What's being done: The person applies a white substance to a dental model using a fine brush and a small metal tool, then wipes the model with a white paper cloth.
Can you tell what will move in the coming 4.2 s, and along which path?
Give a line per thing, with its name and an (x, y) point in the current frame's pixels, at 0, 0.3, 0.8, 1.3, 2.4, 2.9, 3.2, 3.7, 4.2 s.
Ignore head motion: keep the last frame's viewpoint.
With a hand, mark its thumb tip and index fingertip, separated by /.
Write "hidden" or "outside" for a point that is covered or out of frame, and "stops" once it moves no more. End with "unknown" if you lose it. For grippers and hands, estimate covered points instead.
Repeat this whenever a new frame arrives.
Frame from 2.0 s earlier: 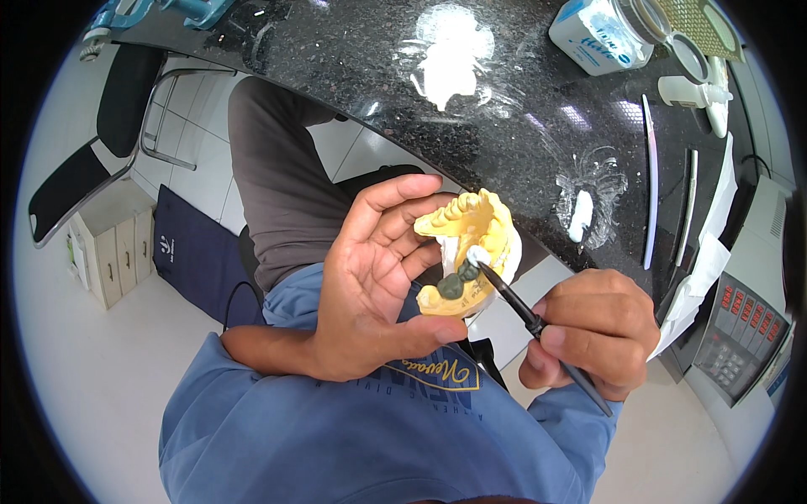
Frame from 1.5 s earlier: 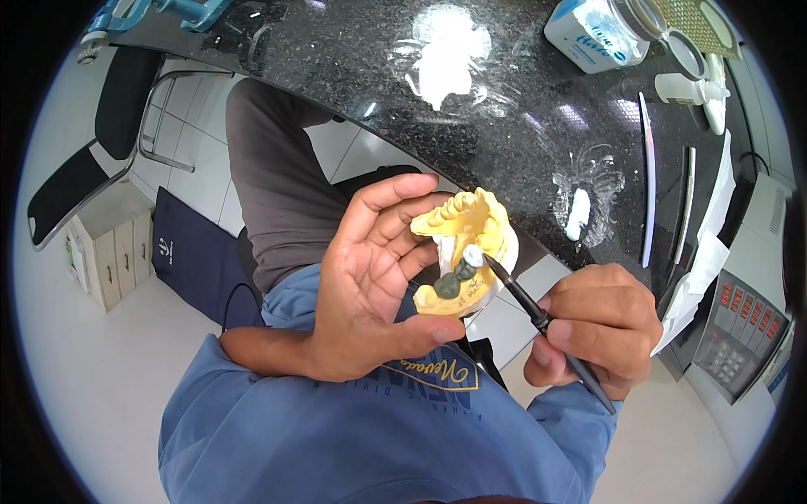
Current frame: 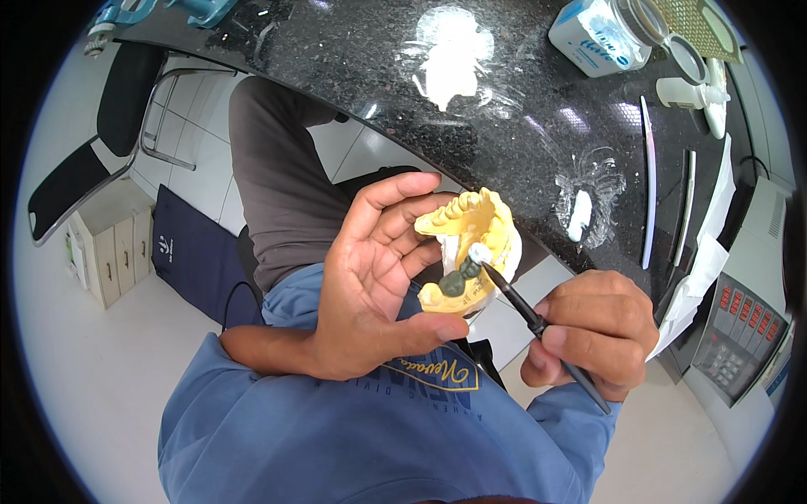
yellow dental model with white base: (479, 251) (476, 249) (471, 247) (471, 246) (431, 208) stops
right hand: (518, 354)/(549, 330) (517, 355)/(547, 330) (528, 348)/(563, 327) (516, 345)/(550, 326) (522, 324)/(563, 317) (515, 324)/(557, 312) (517, 324)/(559, 312) (518, 326)/(556, 314) (526, 327)/(561, 318)

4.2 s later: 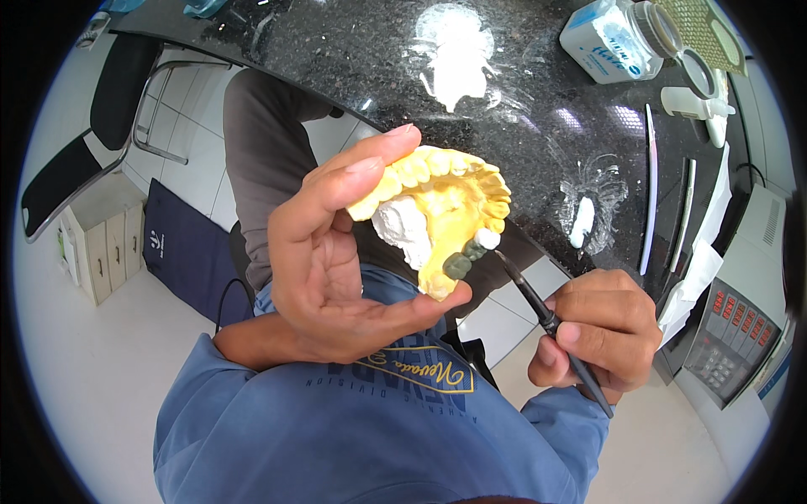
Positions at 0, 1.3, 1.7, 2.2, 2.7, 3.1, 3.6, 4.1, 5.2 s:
yellow dental model with white base: (438, 214) (442, 215) (443, 215) (488, 228) (484, 223) (500, 225) (508, 226) (507, 227) hidden
fine brush with dark handle: (555, 331) (548, 328) (618, 329) (630, 316) (628, 316) (630, 327) (584, 333) stops
left hand: (452, 297)/(365, 147) (449, 286)/(367, 152) (451, 287)/(368, 152) (484, 320)/(423, 147) (483, 307)/(415, 133) (481, 292)/(415, 117) (492, 302)/(429, 116) (485, 304)/(431, 119) unknown
right hand: (527, 334)/(563, 326) (522, 325)/(557, 321) (589, 341)/(626, 316) (602, 288)/(626, 280) (597, 288)/(622, 280) (598, 318)/(629, 309) (551, 326)/(591, 330) stops

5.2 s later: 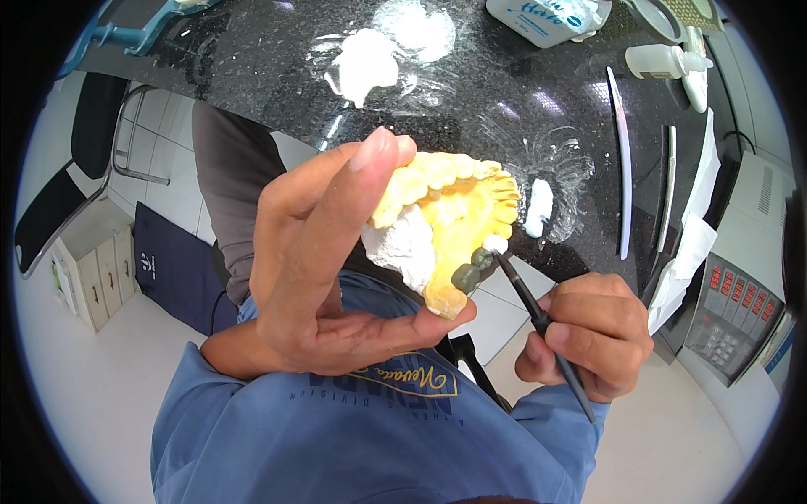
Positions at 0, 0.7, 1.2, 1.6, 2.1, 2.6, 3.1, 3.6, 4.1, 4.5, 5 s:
yellow dental model with white base: hidden (441, 226) (440, 225) (440, 225) (422, 235) (522, 289) (555, 287) (552, 308) (534, 339) (503, 349) (470, 361)
fine brush with dark handle: (549, 333) (548, 333) (551, 331) (565, 330) (702, 376) (682, 332) (679, 287) (712, 326) (747, 343) (661, 397) (617, 448)
white paper tissue: (696, 242) (696, 242) (696, 242) (696, 242) (696, 242) (693, 265) (683, 247) (709, 260) (734, 231) (633, 216) (511, 249)
right hand: (511, 325)/(555, 325) (510, 329)/(554, 329) (513, 327)/(558, 326) (531, 325)/(577, 328) (700, 383)/(734, 322) (690, 303)/(693, 295) (685, 265)/(691, 272) (722, 287)/(719, 290) (773, 273)/(766, 262) (704, 295)/(704, 252) (580, 373)/(602, 331)

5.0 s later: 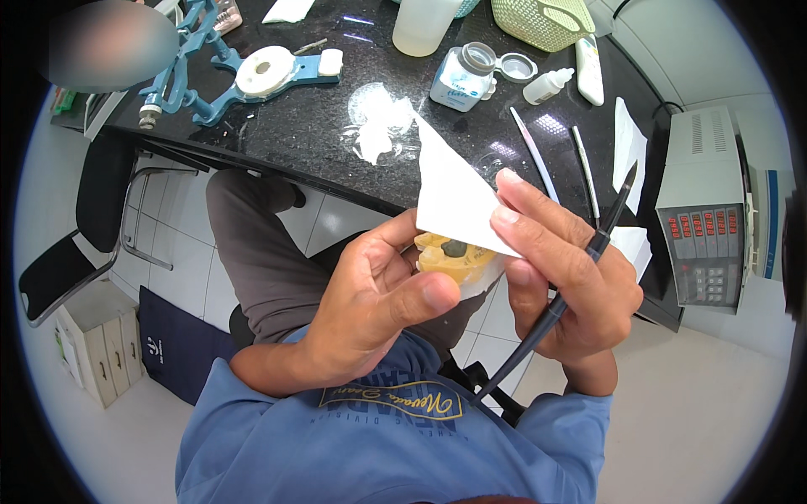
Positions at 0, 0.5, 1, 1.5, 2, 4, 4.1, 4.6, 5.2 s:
yellow dental model with white base: (459, 257) (452, 267) (451, 265) (435, 256) (435, 257) (448, 286) (448, 286) (445, 277) (441, 272)
fine brush with dark handle: (574, 283) (564, 288) (565, 288) (665, 199) (680, 206) (573, 324) (573, 324) (570, 312) (619, 264)
white paper tissue: (459, 195) (444, 194) (445, 192) (600, 131) (620, 176) (466, 247) (465, 248) (473, 235) (514, 157)
left hand: (453, 287)/(466, 207) (451, 292)/(462, 213) (453, 291)/(463, 208) (365, 242)/(428, 208) (350, 230)/(436, 217) (380, 280)/(441, 210) (381, 278)/(442, 211) (383, 257)/(431, 227) (371, 239)/(438, 228)
right hand: (516, 241)/(512, 212) (497, 250)/(498, 222) (501, 249)/(500, 216) (653, 125)/(644, 130) (649, 170)/(655, 140) (507, 304)/(487, 261) (507, 303)/(486, 261) (502, 296)/(488, 254) (565, 174)/(541, 164)

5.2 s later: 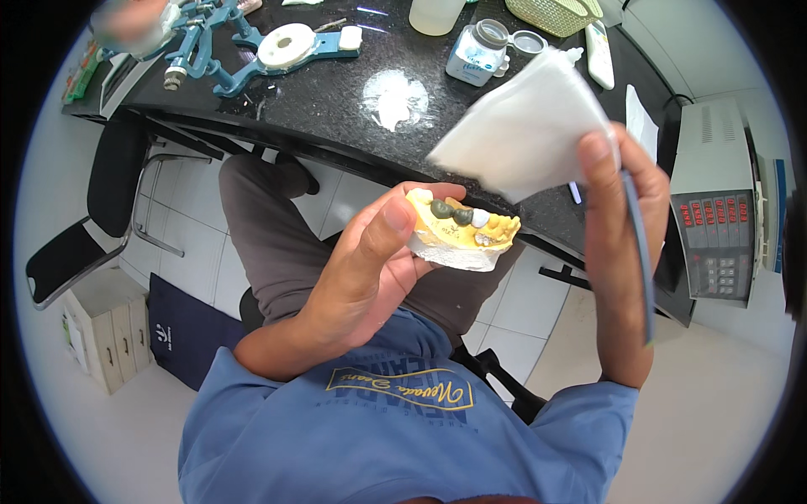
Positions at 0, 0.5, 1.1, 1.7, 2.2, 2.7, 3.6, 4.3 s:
yellow dental model with white base: (462, 232) (450, 218) (430, 176) (403, 162) (442, 176) (438, 173) (417, 182) (423, 155)
fine brush with dark handle: (636, 227) (672, 171) (527, 215) (460, 238) (513, 226) (530, 217) (515, 231) (601, 211)
white paper tissue: (530, 130) (626, 133) (608, 131) stops
left hand: (394, 189)/(457, 194) (370, 165)/(453, 185) (387, 197)/(405, 137) (414, 221)/(379, 106) (406, 213)/(383, 126) (404, 182)/(421, 139) (449, 216)/(415, 139) (461, 185)/(398, 111)
right hand: (580, 136)/(556, 132) (658, 132)/(661, 123) (442, 223)/(465, 134) (380, 224)/(437, 145) (455, 191)/(476, 133) (462, 189)/(474, 129) (446, 217)/(463, 153) (590, 175)/(578, 167)

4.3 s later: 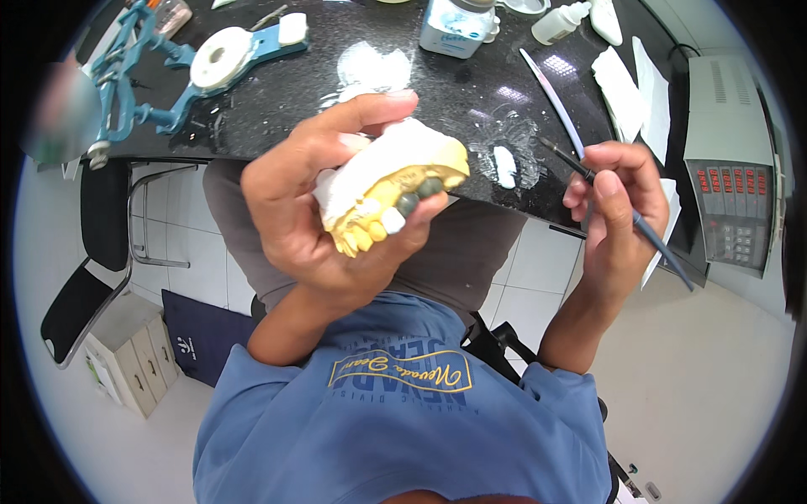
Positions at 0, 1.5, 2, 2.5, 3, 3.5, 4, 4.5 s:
yellow dental model with white base: (390, 184) (442, 148) (441, 147) (437, 154) (443, 157) stops
fine brush with dark handle: (622, 208) (593, 204) (597, 203) (599, 200) (552, 235) (543, 233) stops
left hand: (447, 210)/(344, 131) (485, 177)/(400, 94) (474, 175)/(406, 88) (462, 151)/(419, 85) (448, 155)/(425, 96) (459, 154)/(431, 89) (463, 156)/(431, 90) (465, 156)/(430, 89)
right hand: (609, 165)/(593, 152) (552, 204)/(562, 182) (555, 200)/(563, 179) (574, 226)/(592, 192) (523, 249)/(557, 221) (514, 242)/(549, 218) (522, 239)/(557, 219) (515, 245)/(551, 217)

